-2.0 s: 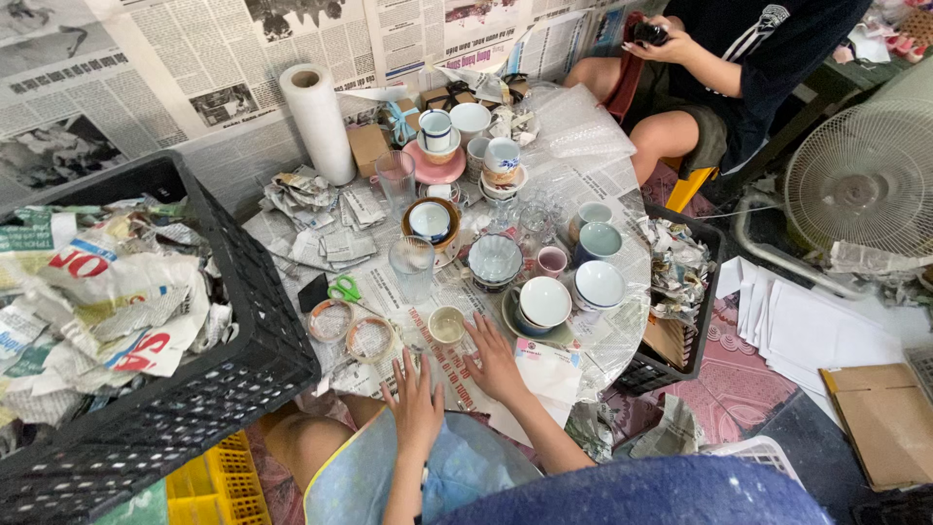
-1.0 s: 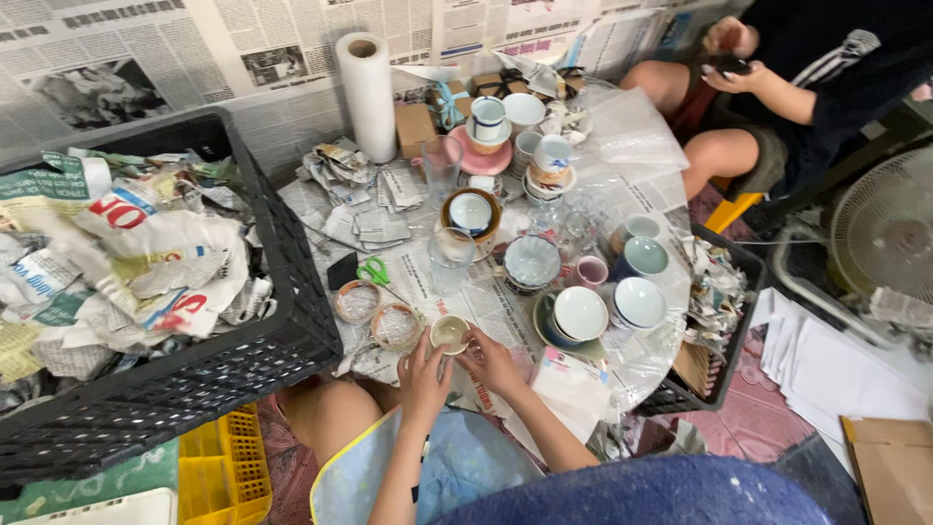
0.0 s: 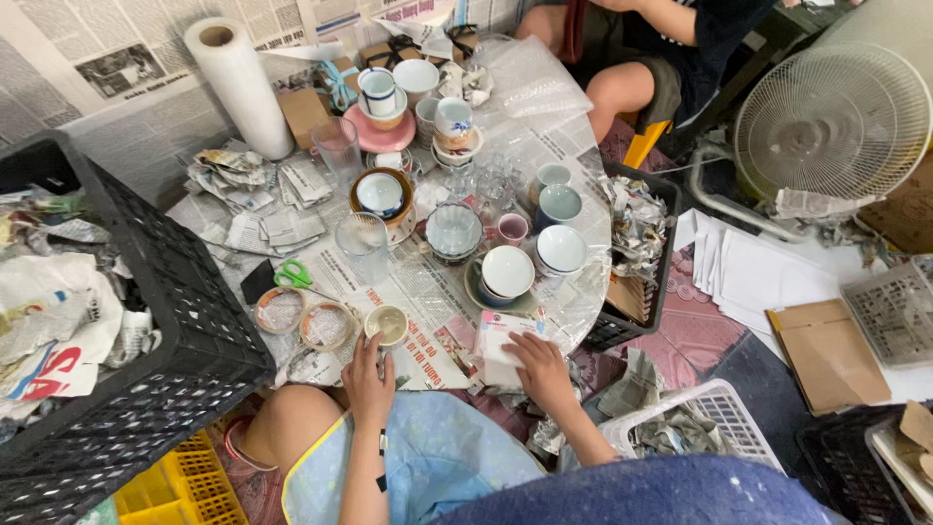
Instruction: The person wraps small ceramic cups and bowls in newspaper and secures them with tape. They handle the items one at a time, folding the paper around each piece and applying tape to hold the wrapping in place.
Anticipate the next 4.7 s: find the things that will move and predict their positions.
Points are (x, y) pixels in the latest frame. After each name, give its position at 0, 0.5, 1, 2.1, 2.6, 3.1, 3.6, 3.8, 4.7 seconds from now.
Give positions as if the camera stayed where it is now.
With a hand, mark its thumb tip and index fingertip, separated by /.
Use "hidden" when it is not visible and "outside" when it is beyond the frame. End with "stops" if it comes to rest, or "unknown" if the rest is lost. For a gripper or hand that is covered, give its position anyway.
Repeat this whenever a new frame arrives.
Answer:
white paper packet with pink print: (507, 347) (500, 336) (494, 353) (466, 333) (286, 272) (288, 278) (293, 269) (309, 271) (309, 271)
left hand: (389, 354)/(378, 332) (389, 354)/(382, 332) (390, 352)/(379, 342) (395, 369)/(371, 340) (329, 372)/(300, 354) (241, 381)/(220, 369) (133, 416)/(119, 404) (171, 396)/(156, 384) (330, 341)/(300, 309)
right hand: (520, 369)/(507, 347) (513, 337)/(512, 321) (502, 349)/(509, 329) (461, 365)/(472, 310) (296, 308)/(299, 252) (293, 311)/(279, 258) (301, 319)/(280, 297) (304, 320)/(283, 300) (477, 334)/(465, 315)

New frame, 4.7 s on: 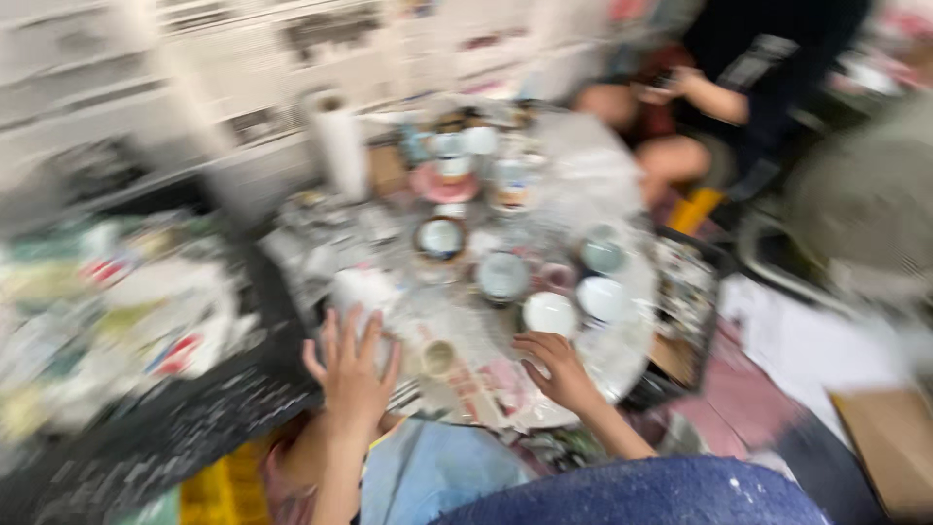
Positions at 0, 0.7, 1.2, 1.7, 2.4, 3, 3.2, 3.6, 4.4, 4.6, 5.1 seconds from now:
white plastic basket of paper scraps: hidden outside outside (666, 470) (646, 456) stops
black-and-white newspaper piece: hidden hidden hidden hidden hidden (523, 375) (476, 371) (440, 380) (395, 408) (403, 400) (398, 389)
left hand: (396, 347)/(376, 315) (616, 492)/(623, 479) (621, 482)/(627, 471) (606, 483)/(608, 468) (617, 466)/(619, 448) (514, 390)/(508, 377) (452, 387)/(453, 380) (404, 399)/(399, 391) (383, 401)/(363, 374) (375, 405)/(366, 381) (424, 412)/(373, 373)
right hand: (525, 363)/(516, 342) outside outside/(646, 503) outside/(583, 500) (725, 478)/(728, 474) (546, 367)/(542, 358) (511, 356)/(510, 348) (509, 365)/(507, 358) (438, 424)/(434, 384) (434, 398)/(428, 382) (449, 379)/(436, 384)

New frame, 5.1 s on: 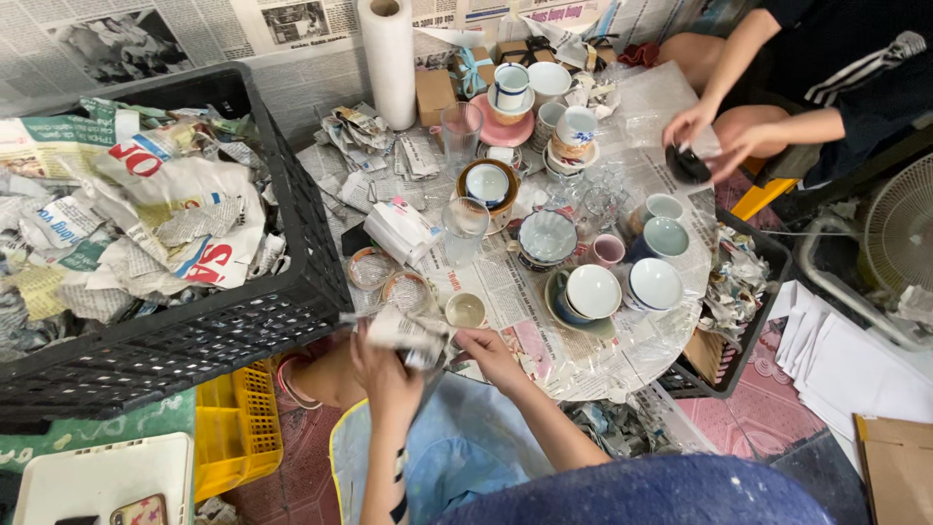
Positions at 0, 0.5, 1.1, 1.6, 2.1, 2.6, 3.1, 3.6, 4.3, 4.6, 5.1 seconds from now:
small beige ceramic cup: (465, 311) hidden hidden hidden (467, 310) (508, 293) (514, 286) stops
black-and-white newspaper piece: (408, 338) (382, 348) (372, 365) (394, 353) (383, 330) (399, 294) (371, 295) (349, 270) (372, 299) (397, 292) (397, 292)
newspaper piece with green print: hidden hidden hidden hidden hidden (363, 190) (363, 190) (388, 200) (427, 246) (451, 347) (450, 362)
left hand: (432, 365)/(386, 320) (394, 348)/(398, 337) (367, 346)/(373, 337) (411, 351)/(400, 336) (448, 331)/(428, 298) (489, 333)/(472, 300) (490, 345)/(473, 309) (480, 341)/(473, 307) (466, 322)/(464, 305) (410, 336)/(412, 321) (423, 352)/(413, 354)
right hand: (460, 336)/(446, 339) (490, 319)/(477, 323) (510, 303)/(494, 302) (487, 319)/(475, 318) (481, 339)/(470, 324) (507, 321)/(510, 314) (426, 232)/(419, 213) (418, 198)/(418, 191) (431, 270)/(446, 268) (461, 359)/(461, 347) (473, 344)/(475, 336)

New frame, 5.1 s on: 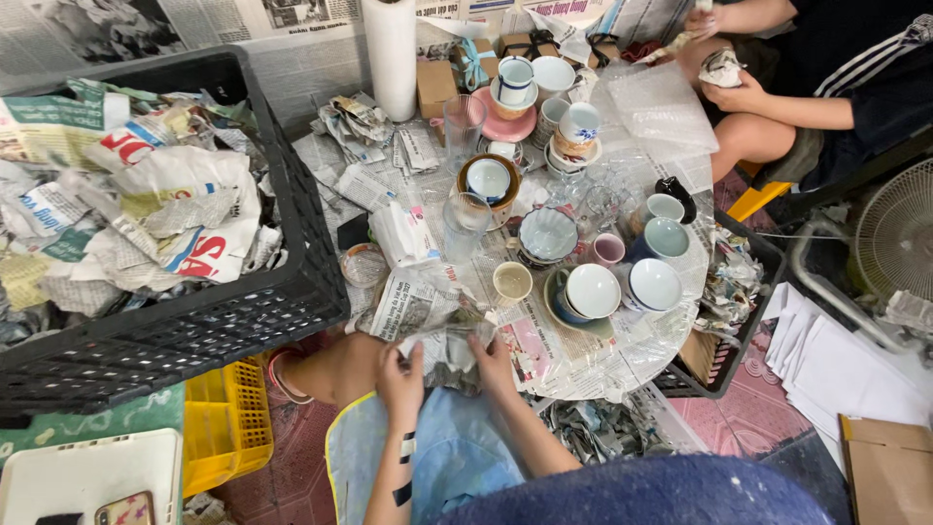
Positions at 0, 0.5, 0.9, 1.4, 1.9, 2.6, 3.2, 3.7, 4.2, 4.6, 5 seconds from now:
newspaper piece with green print: (446, 357) (435, 336) (441, 356) (440, 357) (441, 354) (464, 344) (460, 337) (457, 340) (446, 336) (439, 331) (423, 336)
left hand: (419, 347)/(409, 348) (407, 345)/(395, 323) (416, 357)/(411, 352) (410, 353)/(414, 329) (387, 352)/(382, 323) (403, 366)/(425, 353) (433, 353)/(409, 327) (452, 348)/(405, 312) (412, 320)/(402, 299) (456, 350)/(449, 309) (467, 373)/(448, 313)
right hand: (470, 339)/(471, 331) (473, 333)/(472, 328) (462, 338)/(459, 324) (468, 341)/(464, 331) (493, 327)/(489, 329) (528, 316)/(531, 315) (525, 357)/(519, 348) (491, 371)/(490, 360) (469, 364)/(470, 338) (484, 355)/(498, 343) (455, 339)/(444, 313)

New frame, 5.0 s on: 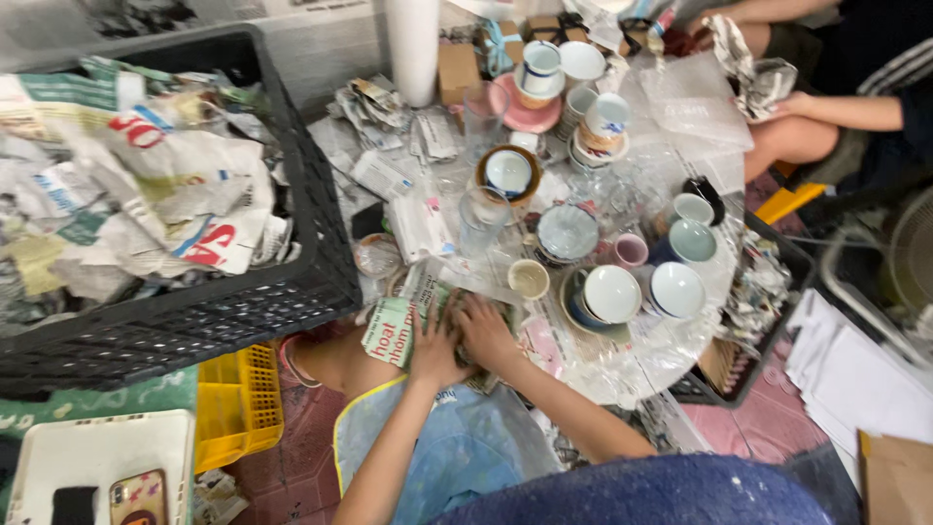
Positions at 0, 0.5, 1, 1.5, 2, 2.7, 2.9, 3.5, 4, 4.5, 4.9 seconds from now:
newspaper piece with green print: (434, 330) (421, 339) (424, 345) (437, 344) (441, 336) (456, 292) (460, 276) (470, 247) (447, 317) stops
large newspaper sheet with red letters: (204, 204) (204, 204) (197, 201) (154, 184) (166, 207) (99, 190) (137, 233) stops
small grey newspaper piece: (380, 175) (380, 175) (380, 175) (380, 175) (380, 175) (380, 175) (380, 175) (370, 178) (430, 308) (453, 330) (464, 340)
left hand: (478, 369)/(460, 307) (321, 289)/(321, 281) (224, 247)/(201, 243) (119, 191)/(124, 176) (225, 232)/(169, 208) (306, 176)/(244, 137) (403, 189)/(408, 176) (417, 192)/(399, 170) (401, 295)/(401, 286) (460, 334)/(437, 308) (462, 337)/(451, 310)
right hand: (467, 333)/(457, 307) (448, 342)/(449, 307) (439, 336)/(444, 298) (442, 333)/(435, 301) (441, 333)/(436, 301) (440, 333)/(436, 303) (443, 331)/(438, 302) (447, 330)/(442, 302) (446, 331)/(444, 309) (480, 326)/(477, 321) (479, 334)/(484, 329)

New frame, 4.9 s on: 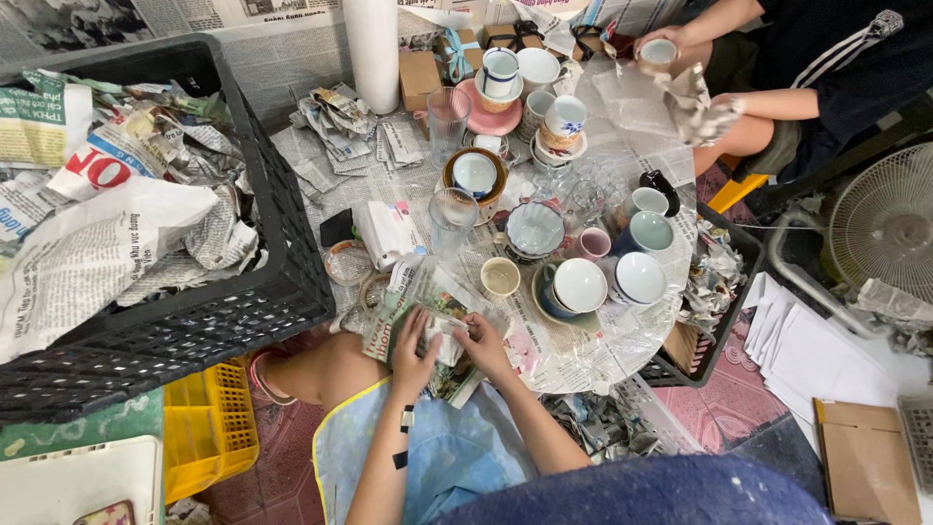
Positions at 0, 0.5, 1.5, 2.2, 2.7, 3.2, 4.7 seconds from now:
small grey newspaper piece: (440, 338) (444, 335) (427, 356) (423, 338) (432, 321) (438, 321) (451, 358)
left hand: (438, 336)/(425, 310) (420, 327)/(422, 304) (381, 328)/(369, 326) (382, 331)/(377, 312) (405, 336)/(403, 320) (421, 336)/(399, 314) (451, 348)/(431, 294)
right hand: (455, 332)/(459, 327) (440, 350)/(444, 330) (444, 362)/(441, 340) (463, 328)/(455, 332) (449, 327)/(464, 334) (461, 332)/(465, 321) (448, 337)/(448, 306)

